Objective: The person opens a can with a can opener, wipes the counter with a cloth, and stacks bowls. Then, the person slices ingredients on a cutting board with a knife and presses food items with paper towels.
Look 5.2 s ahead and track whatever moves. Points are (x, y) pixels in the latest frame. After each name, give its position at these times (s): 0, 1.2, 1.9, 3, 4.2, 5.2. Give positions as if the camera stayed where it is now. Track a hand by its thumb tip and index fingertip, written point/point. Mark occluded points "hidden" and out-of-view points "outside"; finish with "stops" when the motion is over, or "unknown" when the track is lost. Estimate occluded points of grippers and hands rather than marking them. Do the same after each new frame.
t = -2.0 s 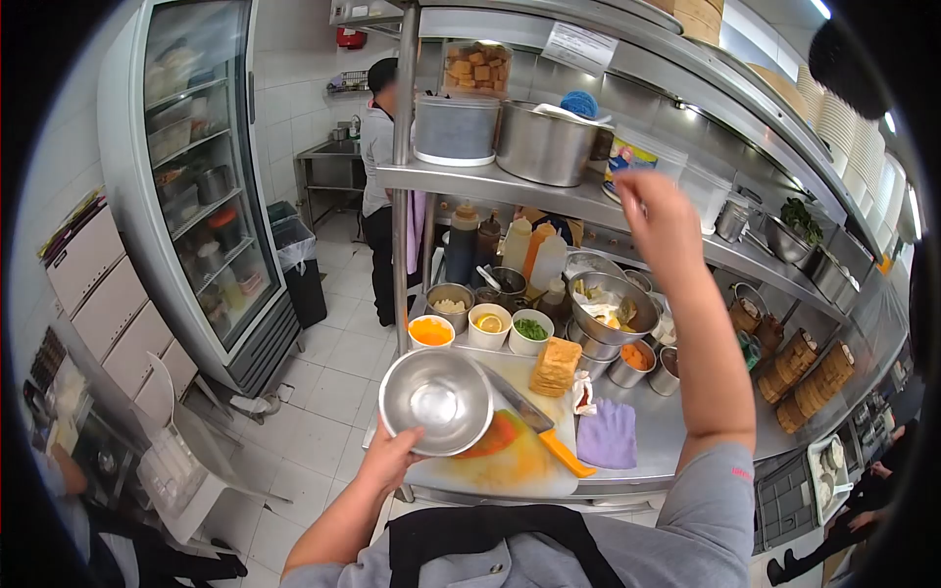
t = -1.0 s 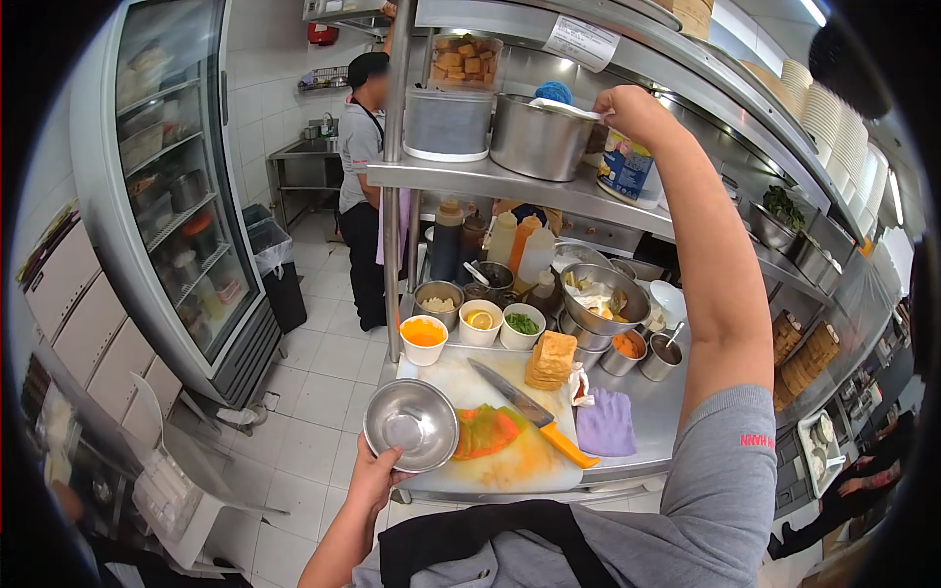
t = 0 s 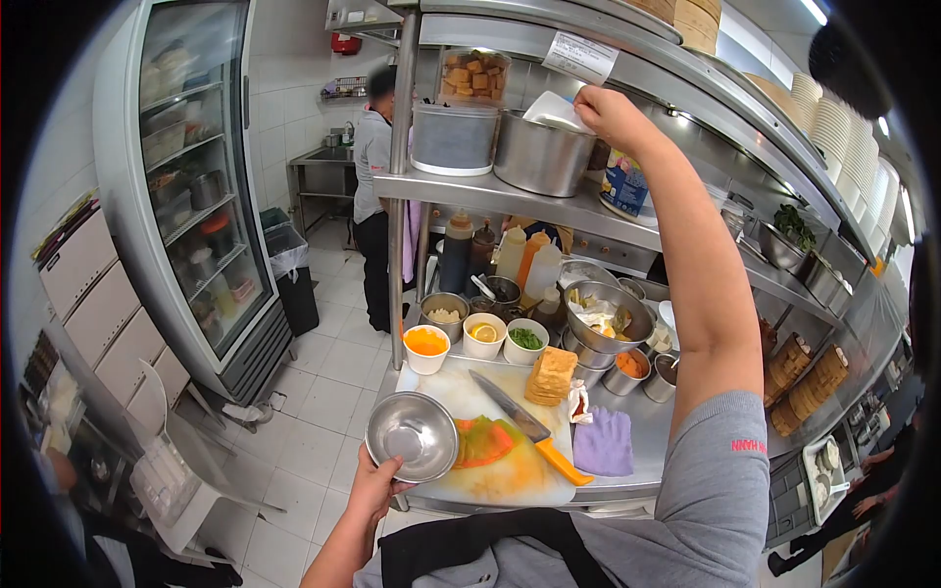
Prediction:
small steel bowl: (412, 437) (423, 434) (421, 440) (443, 394) (443, 397) (471, 379)
white paper towel: (554, 112) (547, 109) (549, 111) (456, 294) (443, 376) (469, 372)
left hand: (399, 456)/(380, 432) (409, 451)/(393, 430) (409, 457)/(390, 434) (422, 398)/(419, 393) (426, 387)/(424, 389) (447, 370)/(451, 381)
right hand: (577, 107)/(577, 110) (561, 118)/(562, 121) (565, 112)/(568, 116) (473, 336)/(474, 331) (466, 395)/(453, 386) (461, 396)/(453, 381)

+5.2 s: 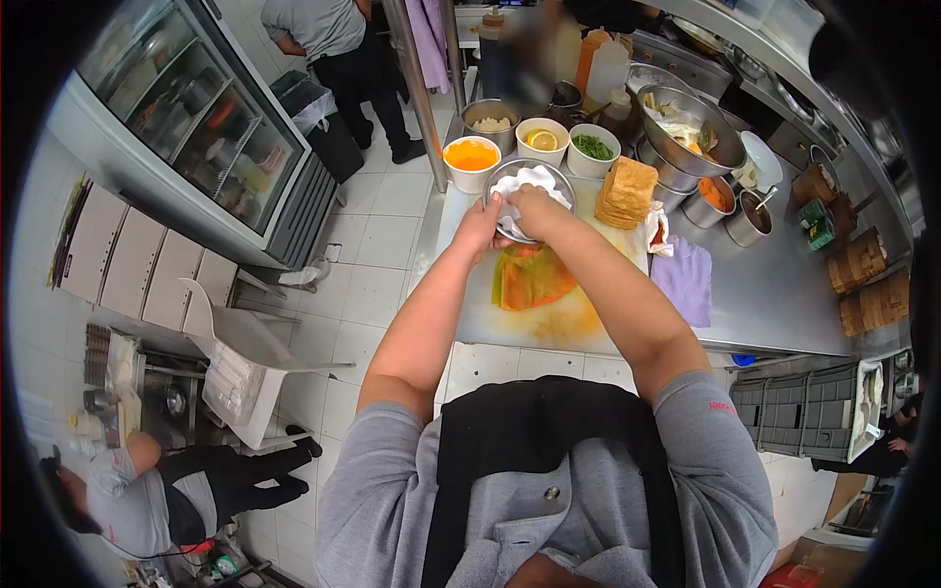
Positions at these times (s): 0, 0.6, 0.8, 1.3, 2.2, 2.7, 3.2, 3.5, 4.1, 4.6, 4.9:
small steel bowl: (529, 197) (523, 195) (528, 195) (530, 198) (492, 102) stops
white paper towel: (526, 188) (520, 201) (528, 197) (530, 198) (493, 101) stops
chef's knife with yellow handle: (605, 263) (605, 263) (605, 263) (614, 264) (616, 264) (609, 251) (596, 252) (600, 259) (589, 278) (610, 277) (612, 265)
left hand: (498, 187)/(505, 200) (495, 182)/(504, 197) (477, 215)/(463, 221) (504, 204)/(501, 210) (477, 107)/(471, 114) (576, 274)/(569, 247) (568, 280)/(560, 258) (566, 275)/(562, 258) (556, 294)/(564, 267) (565, 294)/(566, 260) (510, 269)/(480, 253)
right hand: (519, 218)/(508, 200) (522, 184)/(517, 177) (618, 246)/(617, 238) (623, 300)/(633, 266) (630, 313)/(640, 279) (625, 297)/(626, 270) (615, 292)/(615, 267) (619, 297)/(619, 271) (612, 312)/(610, 288) (624, 310)/(626, 284) (622, 304)/(625, 279)

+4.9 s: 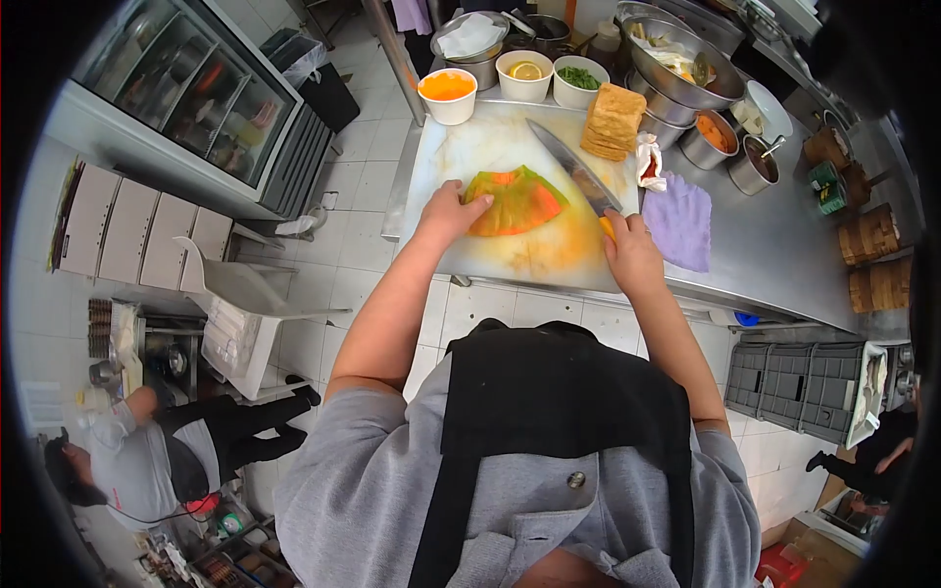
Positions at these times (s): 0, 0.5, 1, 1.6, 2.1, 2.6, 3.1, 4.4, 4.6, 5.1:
chef's knife with yellow handle: (593, 191) (593, 192) (592, 190) (584, 184) (586, 184) (572, 190) (552, 184) (540, 183) (537, 180) (530, 178)
left hand: (486, 197)/(456, 183) (498, 201)/(476, 189) (479, 176)/(456, 156) (524, 213)/(519, 181) (510, 223)/(514, 180) (508, 216)/(513, 185) (507, 205)/(514, 176) stops
right hand: (607, 236)/(611, 209) (605, 235)/(608, 210) (606, 232)/(609, 208) (603, 233)/(605, 208) (602, 232)/(605, 207) (595, 232)/(594, 204) (578, 214)/(573, 182) (554, 211)/(566, 203) (554, 213)/(566, 202) (546, 210)/(558, 199)

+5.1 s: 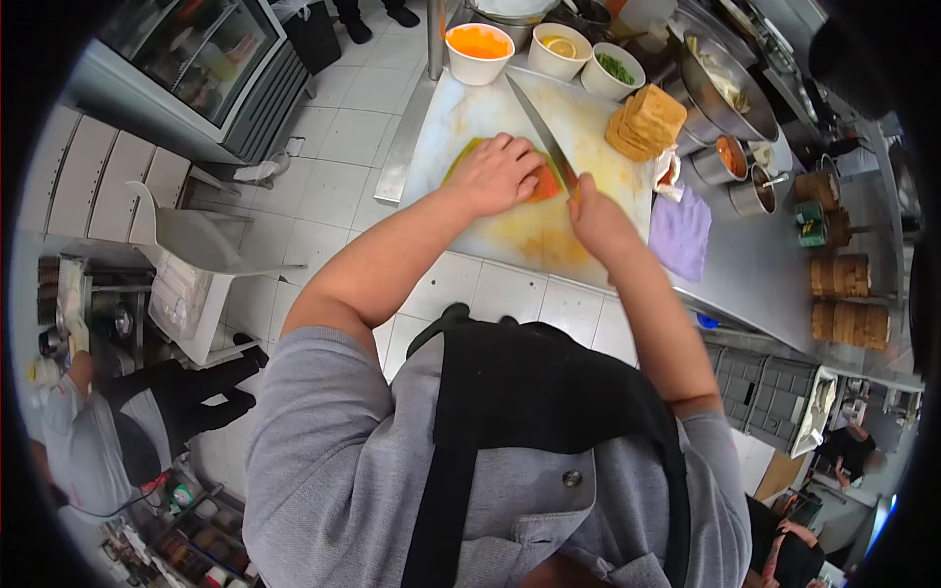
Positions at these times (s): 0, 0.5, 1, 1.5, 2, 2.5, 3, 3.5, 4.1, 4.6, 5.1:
right hand: (572, 200)/(585, 191) (571, 205)/(582, 197) (567, 200)/(580, 191) (563, 204)/(574, 195) (562, 207)/(573, 199) (562, 215)/(574, 207) (557, 209)/(569, 202) (551, 200)/(561, 194) (551, 187)/(563, 186) (556, 189)/(570, 190) (550, 193)/(561, 192)

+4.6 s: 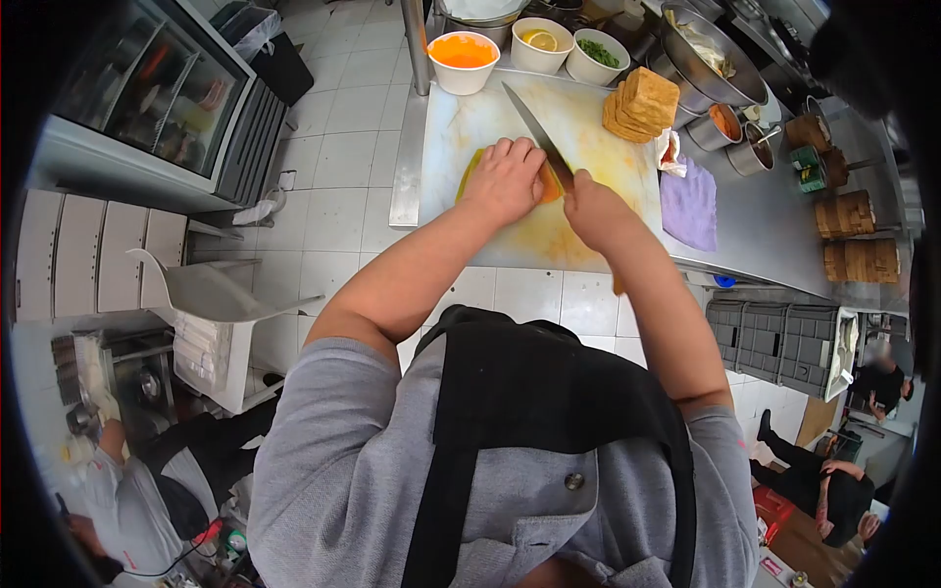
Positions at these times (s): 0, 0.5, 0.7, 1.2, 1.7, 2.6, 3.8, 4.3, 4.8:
chef's knife with yellow handle: (559, 166) (550, 165) (554, 175) (557, 173) (548, 163) (543, 166) (547, 168) (538, 158) (535, 171)
right hand: (569, 189)/(582, 187) (563, 193)/(572, 190) (567, 204)/(576, 202) (567, 199)/(577, 194) (556, 190)/(569, 186) (551, 196)/(562, 192) (557, 195)/(565, 191) (550, 186)/(558, 181) (545, 207)/(556, 203)

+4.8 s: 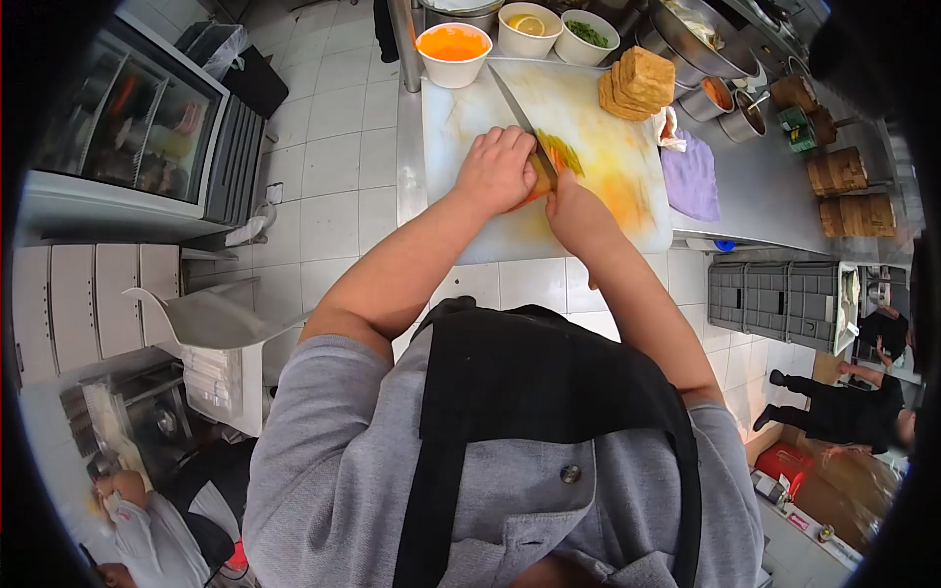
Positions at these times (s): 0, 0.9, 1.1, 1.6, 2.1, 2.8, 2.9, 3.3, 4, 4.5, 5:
chef's knife with yellow handle: (543, 160) (538, 158) (544, 166) (543, 160) (534, 159) (543, 162) (541, 162) (535, 163) (553, 154) (569, 133) (568, 129)
orange and green vegetable slices: (529, 166) (531, 165) (530, 164) (526, 164) (526, 163) (535, 168) (536, 169) (538, 166) (535, 171) (572, 166) (570, 172)
left hand: (524, 163)/(531, 145) (525, 158)/(526, 140) (523, 162)/(525, 143) (523, 164)/(523, 144) (519, 165)/(520, 144) (524, 161)/(522, 144) (523, 162)/(521, 147) (521, 159)/(521, 141) (521, 159)/(522, 146) (558, 153)/(561, 140) (600, 172)/(598, 158)
right hand: (557, 196)/(566, 191) (549, 192)/(559, 187) (556, 201)/(567, 196) (554, 190)/(567, 188) (543, 191)/(555, 188) (557, 194)/(567, 194) (557, 196)/(568, 193) (547, 199)/(554, 195) (564, 179)/(577, 175) (597, 196)/(615, 176) (603, 206)/(618, 186)

